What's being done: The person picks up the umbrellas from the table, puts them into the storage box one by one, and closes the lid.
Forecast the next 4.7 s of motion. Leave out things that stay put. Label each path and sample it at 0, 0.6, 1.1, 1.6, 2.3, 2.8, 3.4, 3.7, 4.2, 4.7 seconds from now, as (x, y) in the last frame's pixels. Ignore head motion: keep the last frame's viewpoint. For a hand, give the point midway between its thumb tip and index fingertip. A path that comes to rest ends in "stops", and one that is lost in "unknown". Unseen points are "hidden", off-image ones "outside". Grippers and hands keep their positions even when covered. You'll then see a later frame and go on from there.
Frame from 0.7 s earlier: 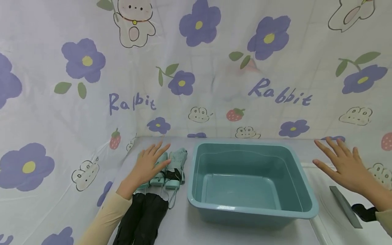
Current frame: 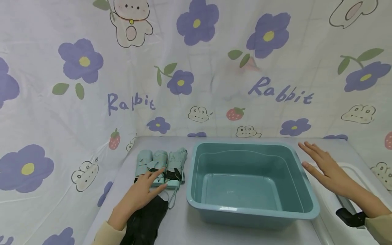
black folded umbrella: (149, 222) (149, 222) (149, 222) (149, 222) (150, 222) (160, 216) (166, 202) (166, 198) (168, 186) (173, 175)
left hand: (172, 172) (171, 186) (169, 192) (166, 200) (167, 200) (174, 194) (177, 179) (178, 173) (177, 162) (179, 151)

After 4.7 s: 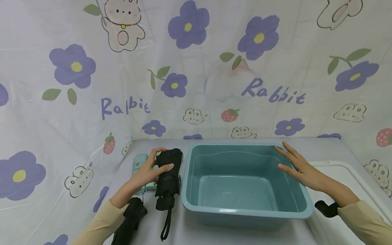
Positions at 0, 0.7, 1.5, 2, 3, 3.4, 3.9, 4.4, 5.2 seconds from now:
black folded umbrella: (168, 178) (177, 167) (196, 166) (204, 170) (221, 168) (229, 170) (235, 172) (248, 177) (263, 184)
left hand: (174, 154) (182, 144) (200, 141) (209, 144) (225, 146) (232, 148) (238, 150) (249, 155) (261, 164)

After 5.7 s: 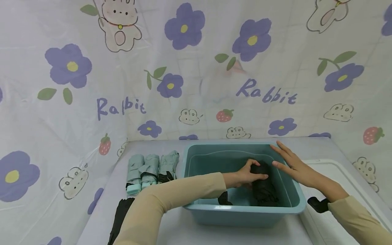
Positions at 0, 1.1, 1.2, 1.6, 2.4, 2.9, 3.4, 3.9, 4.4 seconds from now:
left hand: (260, 167) (258, 172) (258, 172) (259, 173) (256, 173) (254, 173) (250, 170) (246, 169) (239, 162)

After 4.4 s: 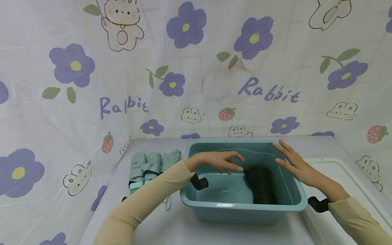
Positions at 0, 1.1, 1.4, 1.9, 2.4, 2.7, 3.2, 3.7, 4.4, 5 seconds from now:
left hand: (241, 161) (220, 157) (215, 157) (207, 156) (197, 157) (191, 158) (183, 162) (176, 171) (164, 179) (155, 186)

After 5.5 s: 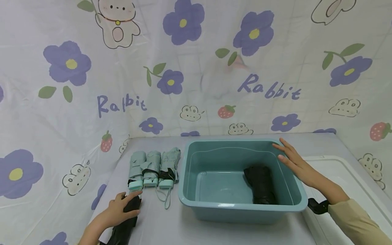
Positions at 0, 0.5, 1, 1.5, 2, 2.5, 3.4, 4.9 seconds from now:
black folded umbrella: (126, 223) (126, 221) (127, 221) (126, 221) (129, 215) (131, 211) (146, 193) (165, 174)
left hand: (149, 194) (147, 202) (145, 201) (144, 199) (145, 190) (147, 186) (162, 171) (182, 151)

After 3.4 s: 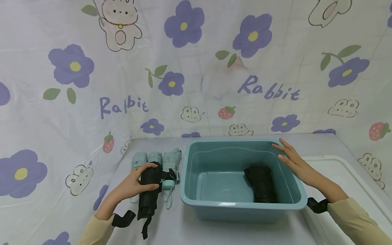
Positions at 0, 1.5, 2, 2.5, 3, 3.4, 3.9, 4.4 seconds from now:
black folded umbrella: (149, 190) (171, 168) (179, 166) (188, 165) (197, 166) (204, 169) (213, 173) (224, 175)
left hand: (164, 171) (183, 151) (190, 148) (199, 147) (207, 148) (214, 151) (224, 154) (231, 156)

